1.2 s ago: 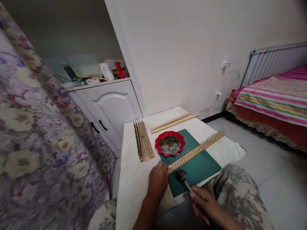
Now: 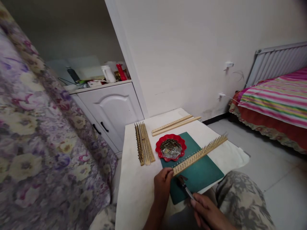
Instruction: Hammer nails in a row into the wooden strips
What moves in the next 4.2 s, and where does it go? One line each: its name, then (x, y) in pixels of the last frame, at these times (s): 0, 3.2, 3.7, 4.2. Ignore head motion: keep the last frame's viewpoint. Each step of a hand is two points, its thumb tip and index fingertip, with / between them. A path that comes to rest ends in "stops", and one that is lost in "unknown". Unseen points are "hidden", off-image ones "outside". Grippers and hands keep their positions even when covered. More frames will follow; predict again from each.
left hand: (172, 171)/(174, 173) (170, 156)/(169, 158) (168, 156)/(169, 157) (164, 158)/(166, 159)

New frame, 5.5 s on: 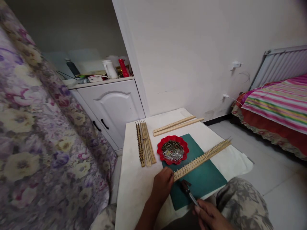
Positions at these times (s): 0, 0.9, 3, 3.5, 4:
hammer: (189, 194) (177, 180) hidden hidden hidden
left hand: (172, 176)/(173, 178) (170, 178)/(171, 180) (173, 157)/(173, 158) (168, 157)/(169, 158) (164, 177)/(168, 179)
right hand: (193, 205)/(197, 217) (180, 188)/(184, 199) unknown

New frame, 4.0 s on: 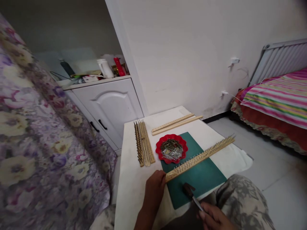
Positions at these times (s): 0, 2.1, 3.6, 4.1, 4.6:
hammer: hidden (190, 184) hidden hidden (189, 194)
left hand: (163, 176)/(167, 178) (176, 174)/(178, 177) (172, 157)/(175, 158) (172, 155)/(174, 157) (164, 155)/(164, 155)

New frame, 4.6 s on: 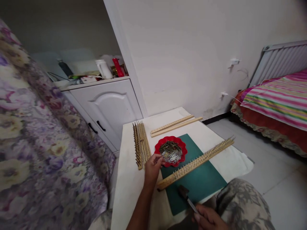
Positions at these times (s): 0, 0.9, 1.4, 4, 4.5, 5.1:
small metal nail: (162, 156) (171, 182) hidden hidden hidden hidden
left hand: (163, 158)/(163, 158) (170, 186)/(172, 188) (170, 175)/(171, 177) (167, 155)/(165, 155) (165, 155)/(164, 156) (161, 167)/(160, 164)

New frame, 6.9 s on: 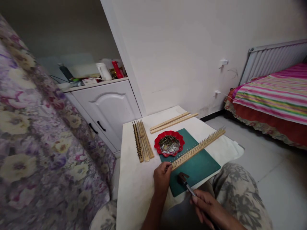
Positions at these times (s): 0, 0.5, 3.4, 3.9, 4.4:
left hand: (171, 166)/(173, 167) (171, 167)/(173, 168) (167, 150)/(168, 150) (160, 170)/(163, 172) (162, 170)/(166, 172)

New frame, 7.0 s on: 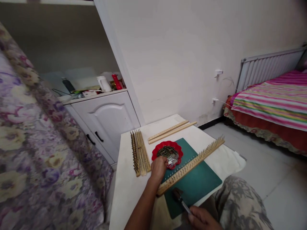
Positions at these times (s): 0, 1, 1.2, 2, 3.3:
left hand: (167, 164)/(168, 165) (158, 184)/(161, 186) (160, 191)/(163, 193) (161, 191)/(165, 194) (168, 185)/(170, 188)
right hand: (188, 217)/(191, 227) (187, 214)/(190, 227) (188, 216)/(191, 229) (188, 216)/(190, 228) (184, 209)/(186, 222)

